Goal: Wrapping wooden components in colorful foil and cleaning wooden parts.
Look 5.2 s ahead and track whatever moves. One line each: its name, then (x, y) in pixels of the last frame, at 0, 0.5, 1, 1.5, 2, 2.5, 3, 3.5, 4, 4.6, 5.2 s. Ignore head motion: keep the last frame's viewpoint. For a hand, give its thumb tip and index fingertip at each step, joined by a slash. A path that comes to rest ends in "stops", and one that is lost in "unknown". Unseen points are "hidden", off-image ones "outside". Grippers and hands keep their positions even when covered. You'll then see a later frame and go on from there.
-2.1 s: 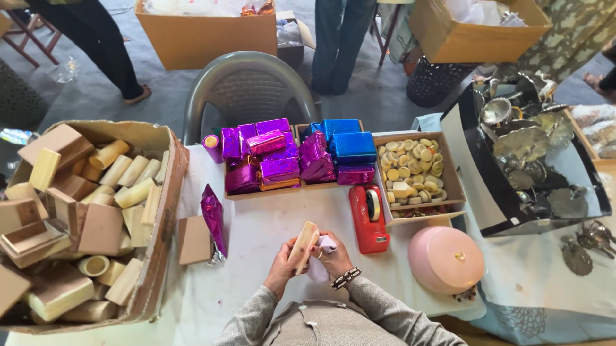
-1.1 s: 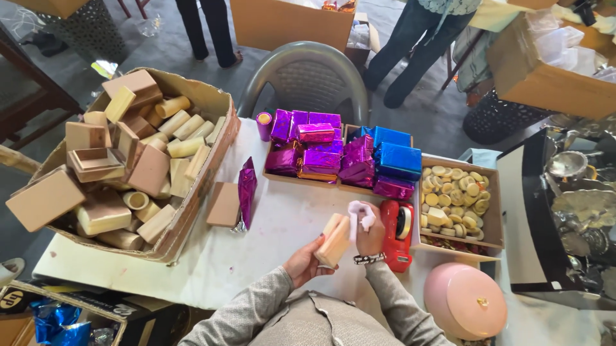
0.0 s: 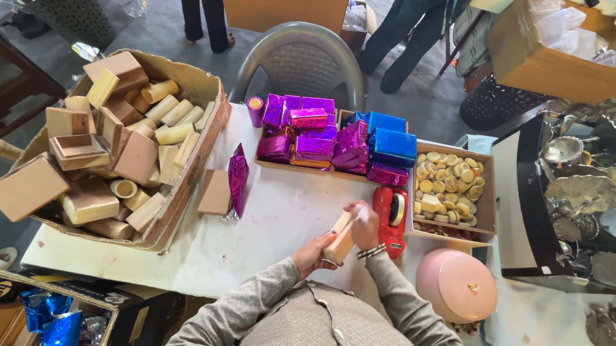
small light wooden box with swivel lid: (341, 238) (343, 231) (334, 222) (339, 200) (343, 207) (341, 214) (336, 242) (327, 222) (335, 231) (338, 234) (330, 222)
pale lilac cleaning cloth: (361, 215) (362, 219) (335, 227) (318, 227) (334, 232) (366, 215) (351, 241) (368, 215) (356, 207) (360, 214) (352, 218)
left hand: (332, 232)/(342, 238) (336, 232)/(342, 226) (331, 222)/(337, 219) (320, 218)/(325, 210) (325, 218)/(335, 216) (330, 215)/(338, 213) (329, 247)/(334, 205) (327, 232)/(324, 220) (332, 226)/(339, 227) (336, 228)/(342, 229) (315, 207)/(311, 195)
right hand: (354, 207)/(349, 207) (371, 199)/(353, 199) (326, 220)/(327, 218) (302, 215)/(303, 208) (326, 225)/(324, 214) (375, 198)/(360, 199) (336, 239)/(333, 239) (355, 211)/(352, 211) (344, 207)/(341, 207) (349, 208)/(348, 209) (340, 225)/(338, 223)

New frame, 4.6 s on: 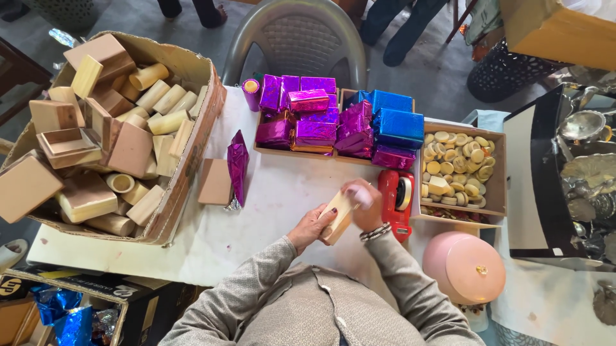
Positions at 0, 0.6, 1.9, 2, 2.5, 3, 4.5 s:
small light wooden box with swivel lid: (337, 217) (328, 205) (328, 211) (336, 201) (340, 208) (333, 204) (331, 208)
pale lilac cleaning cloth: (359, 196) (350, 201) (359, 202) (327, 227) (365, 204) (326, 230) (365, 195)
left hand: (334, 211)/(341, 212) (311, 190)/(307, 178) (321, 206)/(331, 200) (317, 208)/(328, 205) (339, 215)/(342, 196) (327, 212)/(333, 200) (330, 209)/(311, 196)
right hand: (347, 190)/(346, 192) (339, 208)/(336, 206) (352, 195)/(353, 189) (323, 213)/(325, 211) (378, 189)/(360, 189) (316, 227)/(312, 217) (352, 190)/(352, 184)

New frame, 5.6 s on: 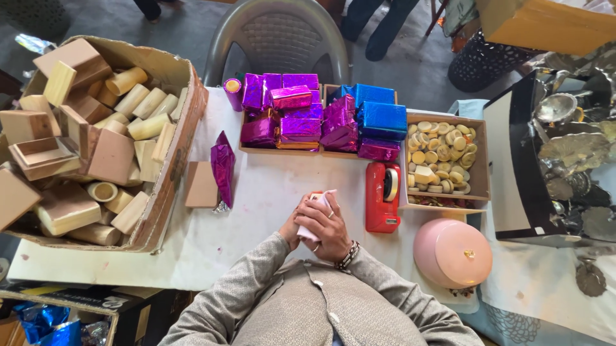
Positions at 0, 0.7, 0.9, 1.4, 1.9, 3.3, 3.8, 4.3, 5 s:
small light wooden box with swivel lid: (314, 207) (309, 199) (329, 215) (310, 211) (304, 203) (303, 197) (327, 225) (322, 227) (322, 226)
pale lilac cleaning cloth: (315, 221) (334, 211) (353, 197) (312, 223) (328, 219) (323, 224) (335, 201) (329, 197) (331, 190)
left hand: (312, 200)/(320, 194) (297, 188)/(286, 188) (323, 219)/(310, 200) (304, 211)/(309, 200) (295, 189)/(288, 188) (293, 184)/(283, 185) (333, 208)/(331, 190) (319, 202)/(327, 195) (325, 208)/(328, 202)
right hand: (303, 228)/(303, 212) (325, 202)/(326, 192) (341, 188)/(343, 183) (302, 228)/(298, 220) (337, 200)/(322, 199) (327, 203)/(319, 199) (333, 197)/(333, 187) (325, 197)/(320, 191) (331, 193)/(324, 189)

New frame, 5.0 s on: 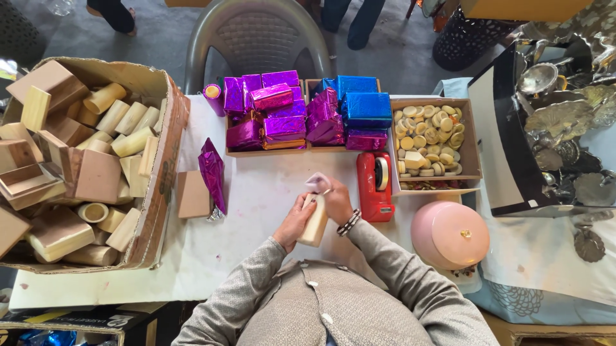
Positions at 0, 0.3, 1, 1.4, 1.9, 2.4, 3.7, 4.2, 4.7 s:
small light wooden box with swivel lid: (313, 220) (293, 193) (314, 220) (313, 211) (309, 210) (316, 222) (315, 204) (303, 204) (310, 196)
pale lilac cleaning cloth: (318, 184) (311, 222) (316, 194) (329, 197) (321, 212) (317, 193) (298, 225) (321, 206) (334, 183)
left hand: (314, 202)/(317, 195) (283, 178)/(277, 178) (311, 199)/(322, 207) (310, 203)/(320, 203) (307, 203)/(314, 200) (309, 206)/(318, 212) (308, 211)/(315, 210) (297, 199)/(299, 200) (292, 198)/(288, 185)
right hand: (318, 186)/(311, 183) (317, 195)/(304, 191) (320, 191)/(317, 185) (300, 217)/(298, 213) (317, 200)/(308, 201) (323, 186)/(320, 186) (297, 227)/(295, 216) (327, 189)/(315, 190) (328, 184)/(327, 176)

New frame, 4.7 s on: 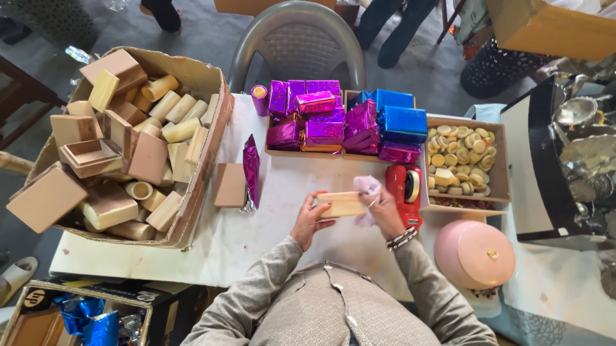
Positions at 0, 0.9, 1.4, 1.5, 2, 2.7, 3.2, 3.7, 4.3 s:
small light wooden box with swivel lid: (342, 205) (342, 225) (340, 223) (343, 228) (337, 203) (335, 196) (334, 216) (337, 227) (335, 195)
pale lilac cleaning cloth: (367, 195) (346, 192) (332, 204) (346, 194) (315, 206) (318, 201) (355, 188) (344, 196) (354, 217)
left hand: (325, 203)/(322, 191) (336, 208)/(352, 213) (339, 207)/(352, 209) (342, 205)/(355, 208) (333, 210)/(344, 200) (323, 192)/(337, 189) (332, 198)/(341, 193) (340, 204)/(348, 205) (320, 187)/(316, 190)
right hand: (361, 195)/(360, 188) (349, 190)/(349, 185) (330, 211)/(325, 199) (342, 196)/(341, 186) (314, 212)/(309, 199) (319, 209)/(316, 198) (358, 182)/(347, 187) (353, 194)/(347, 194) (354, 200)/(355, 190)

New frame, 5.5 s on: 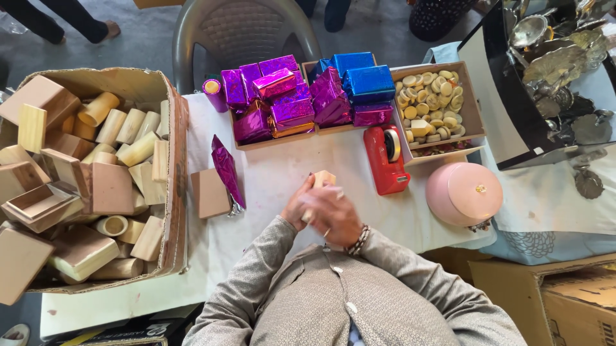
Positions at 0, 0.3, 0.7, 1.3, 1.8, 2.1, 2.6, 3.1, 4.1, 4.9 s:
small light wooden box with swivel lid: (322, 189) (325, 210) (304, 184) (336, 199) (331, 206) (324, 193) (331, 192) (317, 176) (328, 196) (322, 203)
pale lilac cleaning cloth: (313, 211) (319, 180) (332, 215) (348, 176) (334, 182) (323, 183) (347, 190) (343, 196) (338, 175) (353, 171)
left hand: (312, 175)/(332, 181) (323, 182)/(336, 185) (292, 169)/(292, 170) (338, 196)/(333, 180) (326, 191)/(326, 180) (316, 185)/(319, 175) (325, 186)/(324, 174) (297, 171)/(303, 158) (317, 184)/(338, 188) (314, 186)/(327, 199)
right hand: (310, 208)/(308, 200) (323, 185)/(314, 183) (332, 188)/(318, 187) (344, 173)/(344, 163) (333, 174)/(328, 176) (327, 187)/(325, 178) (350, 164)/(336, 174) (338, 185)/(334, 173) (333, 171)/(327, 158) (343, 186)/(344, 154)

